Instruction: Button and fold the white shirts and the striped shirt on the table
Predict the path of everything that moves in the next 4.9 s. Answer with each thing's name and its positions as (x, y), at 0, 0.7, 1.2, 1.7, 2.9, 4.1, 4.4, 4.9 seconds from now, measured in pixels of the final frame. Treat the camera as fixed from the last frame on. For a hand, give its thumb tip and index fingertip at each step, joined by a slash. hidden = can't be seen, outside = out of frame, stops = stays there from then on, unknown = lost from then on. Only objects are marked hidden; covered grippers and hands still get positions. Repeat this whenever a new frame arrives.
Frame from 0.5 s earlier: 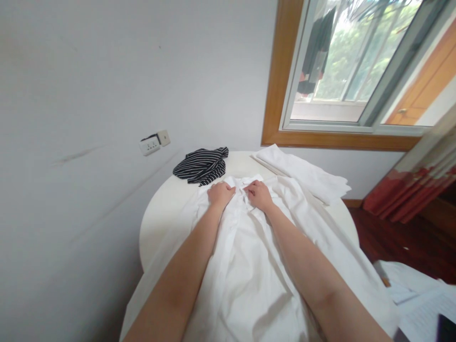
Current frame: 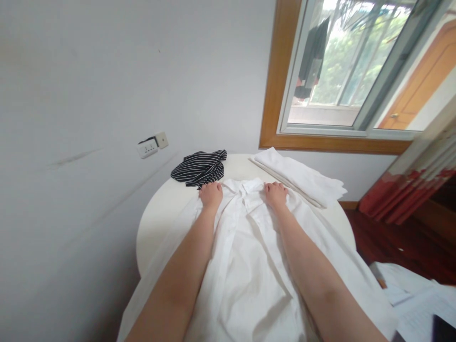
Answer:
white button-up shirt: (246, 268) (242, 253) (241, 257) (240, 259) (241, 260) stops
left hand: (219, 184)/(218, 188) (223, 172)/(222, 174) (227, 174)/(223, 171) (238, 187)/(235, 181) (239, 186)/(238, 180) (232, 185)/(229, 179) (226, 185)/(223, 179) (211, 188)/(206, 187)
right hand: (266, 184)/(266, 188) (261, 173)/(262, 174) (260, 174)/(263, 173) (245, 187)/(248, 181) (246, 186)/(246, 181) (255, 185)/(260, 180) (263, 186)/(266, 180) (280, 186)/(284, 189)

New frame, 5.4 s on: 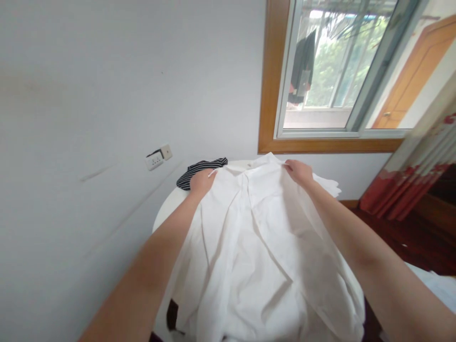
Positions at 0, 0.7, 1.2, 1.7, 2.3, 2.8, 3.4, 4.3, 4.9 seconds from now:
white button-up shirt: (255, 252) (251, 242) (247, 240) (245, 250) (246, 252) (244, 254) (241, 253) (242, 247) (246, 249)
left hand: (215, 171)/(213, 174) (206, 163)/(201, 161) (210, 171)/(211, 170) (228, 195)/(228, 190) (226, 192)/(228, 192) (218, 201)/(220, 197) (219, 211)/(220, 202) (198, 224)/(199, 218) (179, 266)/(175, 261)
right hand: (285, 166)/(286, 167) (293, 154)/(292, 152) (276, 168)/(275, 165) (245, 197)/(246, 190) (237, 199)/(239, 204) (241, 194)/(242, 196) (230, 213)/(235, 197) (244, 219)/(243, 212) (236, 255)/(231, 241)

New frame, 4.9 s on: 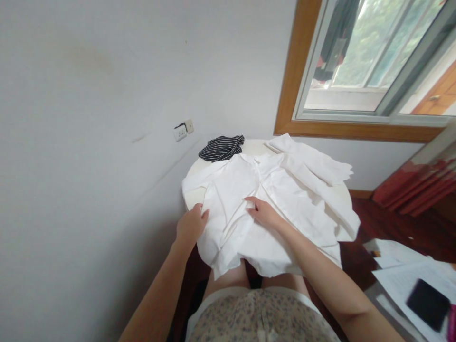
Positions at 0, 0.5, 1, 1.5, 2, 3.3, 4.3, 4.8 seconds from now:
white button-up shirt: (256, 207) (256, 210) (257, 212) (261, 215) (262, 220) (261, 207) (264, 206) (255, 205)
left hand: (205, 211)/(201, 208) (205, 227)/(206, 235) (202, 229)/(196, 241) (208, 249)/(199, 261) (192, 258)/(189, 257) (252, 173)/(258, 183) (262, 182)/(259, 186) (258, 183)/(253, 186)
right hand: (249, 210)/(245, 200) (256, 202)/(252, 197) (268, 200)/(266, 194) (266, 251)/(262, 230) (270, 274)/(262, 259) (272, 192)/(272, 193) (337, 271)/(338, 276) (302, 281)/(295, 283)

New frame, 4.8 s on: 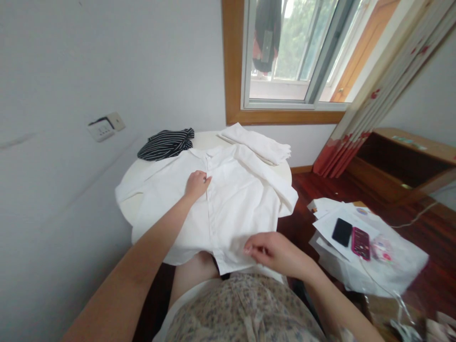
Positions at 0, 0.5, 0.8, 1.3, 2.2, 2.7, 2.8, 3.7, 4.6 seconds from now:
left hand: (211, 177)/(207, 181) (210, 177)/(207, 180) (210, 178)/(207, 181) (215, 184)/(210, 172) (200, 175)/(201, 168) (184, 177)/(187, 172) (187, 174)/(191, 172) (213, 172)/(213, 166) (210, 171)/(211, 164)
right hand: (248, 252)/(245, 256) (270, 200)/(273, 207) (281, 223)/(281, 220) (253, 188)/(253, 184) (223, 170)/(226, 163) (238, 167)/(236, 164) (236, 168)/(233, 165) (234, 201)/(237, 201) (221, 207)/(215, 192)

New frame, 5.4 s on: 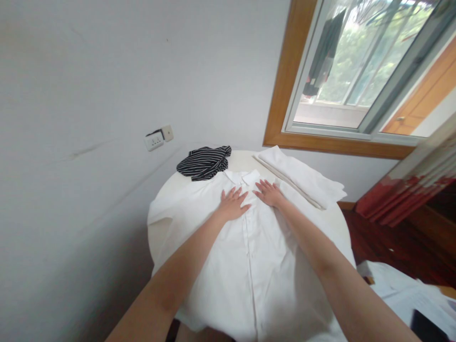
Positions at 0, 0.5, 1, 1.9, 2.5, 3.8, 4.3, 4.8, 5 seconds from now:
left hand: (250, 204)/(249, 192) (234, 193)/(235, 187) (228, 191)/(225, 184) (238, 193)/(240, 187) (238, 196)/(238, 192) (238, 196)/(239, 196) (242, 195)/(239, 195) (241, 193)/(239, 195) (239, 191)/(237, 195)
right hand: (255, 192)/(257, 183) (253, 187)/(253, 182) (252, 193)/(251, 186) (245, 195)/(243, 190) (250, 194)/(246, 191) (249, 196)/(249, 200) (248, 194)/(246, 195) stops

